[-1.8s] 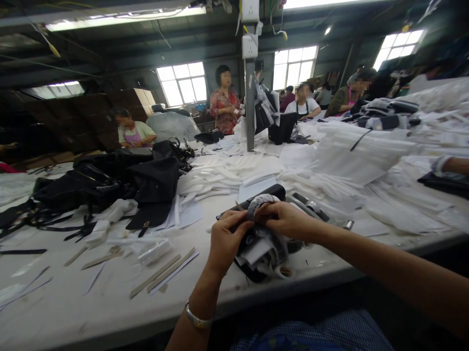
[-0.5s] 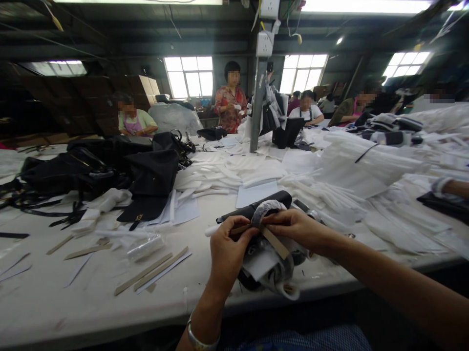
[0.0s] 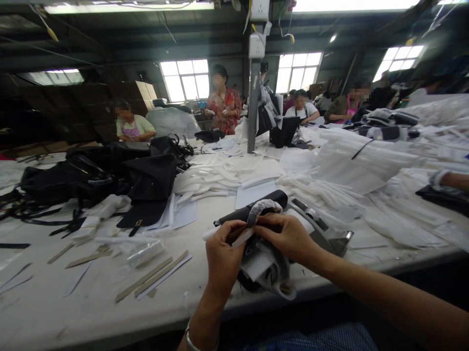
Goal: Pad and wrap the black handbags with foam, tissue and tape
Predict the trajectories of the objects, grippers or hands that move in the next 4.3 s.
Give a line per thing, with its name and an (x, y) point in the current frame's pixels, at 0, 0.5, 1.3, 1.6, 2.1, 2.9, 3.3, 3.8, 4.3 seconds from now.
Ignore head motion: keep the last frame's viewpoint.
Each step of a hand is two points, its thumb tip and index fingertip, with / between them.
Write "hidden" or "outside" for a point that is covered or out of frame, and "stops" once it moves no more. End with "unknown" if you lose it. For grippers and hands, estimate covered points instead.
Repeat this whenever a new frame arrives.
black handbag with wrapped handle: (261, 242) (261, 242) (262, 242) (264, 242) (265, 239) (269, 237) (261, 231) stops
brown and white cardboard strip: (245, 236) (243, 239) (248, 237) (248, 231) (250, 233) (255, 225) (248, 224) stops
piece of clear tape: hidden hidden hidden hidden hidden hidden hidden (357, 227) (363, 244)
left hand: (251, 232)/(247, 225) (251, 239)/(249, 227) (250, 233)/(249, 230) (247, 231)/(248, 228) (249, 233)/(250, 224) (255, 226)/(247, 218) (247, 226)/(234, 215) (247, 225)/(233, 215) (248, 223)/(239, 216)
right hand: (255, 228)/(248, 222) (256, 231)/(253, 227) (257, 231)/(258, 231) (253, 227)/(256, 227) (253, 224)/(252, 223) (263, 223)/(253, 220) (336, 219)/(336, 218) (357, 221)/(350, 226) (364, 245)/(359, 245)

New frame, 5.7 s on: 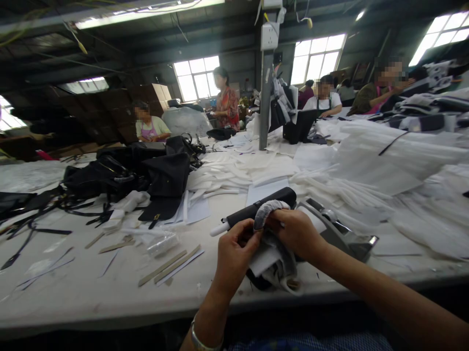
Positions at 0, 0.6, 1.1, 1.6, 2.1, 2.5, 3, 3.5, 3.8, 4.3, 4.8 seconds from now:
black handbag with wrapped handle: (268, 238) (268, 242) (270, 242) (269, 243) (263, 237) (266, 237) (265, 235) (270, 233) (268, 232) (269, 233) (262, 230)
piece of clear tape: (261, 226) (261, 228) (263, 227) (258, 229) (250, 222) hidden hidden hidden hidden hidden hidden
white foam stick: (219, 230) (219, 230) (219, 230) (219, 230) (219, 230) (219, 230) (219, 230) (223, 228) (226, 231) (228, 223) (227, 217)
left hand: (262, 232)/(261, 223) (258, 233)/(261, 225) (256, 236)/(257, 223) (257, 233)/(248, 222) (250, 227)/(245, 217) (252, 238)/(249, 217) (245, 231)/(237, 214) (224, 234)/(218, 219) (230, 234)/(224, 225) (225, 236)/(213, 220) (242, 243)/(239, 235)
right hand: (268, 217)/(267, 221) (266, 220)/(258, 221) (267, 221)/(264, 226) (262, 220)/(256, 223) (258, 226)/(248, 220) (256, 222)/(253, 220) (256, 222)/(252, 220) (311, 201)/(304, 187) (297, 198)/(288, 183) (312, 197)/(303, 187) (295, 216)/(289, 210)

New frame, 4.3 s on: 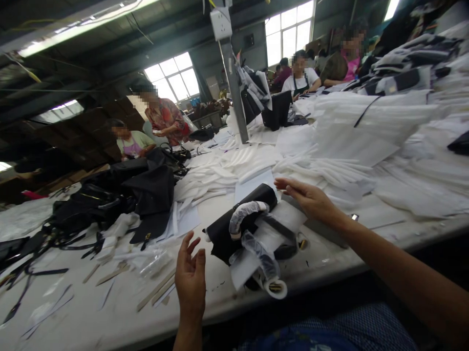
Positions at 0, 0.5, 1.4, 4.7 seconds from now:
black handbag with wrapped handle: (249, 236) (245, 232) (239, 239) hidden
white foam stick: (206, 235) (203, 229) (194, 234) hidden
left hand: (202, 250)/(191, 235) (226, 250)/(226, 240) (212, 263)/(208, 251) unknown
right hand: (284, 190)/(275, 181) (275, 211)/(270, 205) (267, 216)/(262, 213) (310, 174)/(310, 178)

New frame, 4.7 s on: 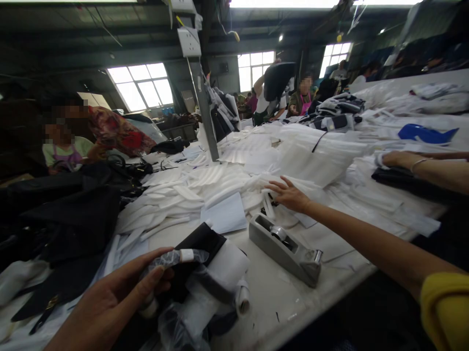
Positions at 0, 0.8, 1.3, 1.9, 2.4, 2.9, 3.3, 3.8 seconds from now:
black handbag with wrapped handle: hidden (172, 335) (171, 335) outside outside outside outside outside
black leather strap with tag: (270, 202) (279, 253) (325, 318) (271, 257) (247, 334) outside (216, 311) (255, 336)
right hand: (277, 199)/(277, 203) (300, 225)/(287, 208) (310, 279)/(299, 268) (314, 317)/(290, 278) outside/(255, 342) outside (238, 335)/(239, 330) outside

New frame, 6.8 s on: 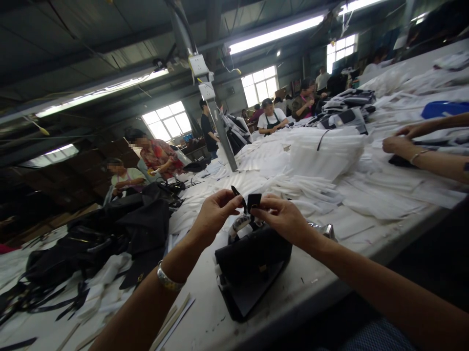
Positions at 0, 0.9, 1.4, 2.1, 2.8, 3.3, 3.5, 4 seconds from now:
left hand: (245, 198)/(244, 200) (251, 205)/(251, 203) (246, 201)/(249, 196) (244, 206)/(254, 206) (249, 209)/(241, 202) (242, 199)/(234, 197) (238, 195)/(229, 193) (243, 196)/(236, 196)
right hand: (252, 211)/(249, 209) (249, 204)/(249, 201) (253, 207)/(250, 204) (251, 206)/(247, 205) (250, 207)/(243, 192) (252, 205)/(253, 209) (254, 214)/(252, 218) (248, 209)/(247, 209)

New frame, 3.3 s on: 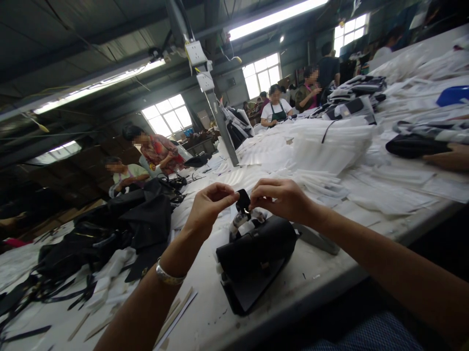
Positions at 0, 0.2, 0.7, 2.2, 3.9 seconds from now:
black leather strap with tag: (243, 200) (241, 199) (242, 200) (254, 214) (241, 215)
left hand: (241, 196)/(233, 193) (237, 191)/(227, 189) (242, 192)/(235, 192) (249, 217)/(250, 207) (239, 213)/(236, 216)
right hand: (252, 202)/(252, 206) (254, 210)/(251, 215) (248, 206)/(246, 206) (252, 212)/(247, 209) (248, 224)/(246, 220)

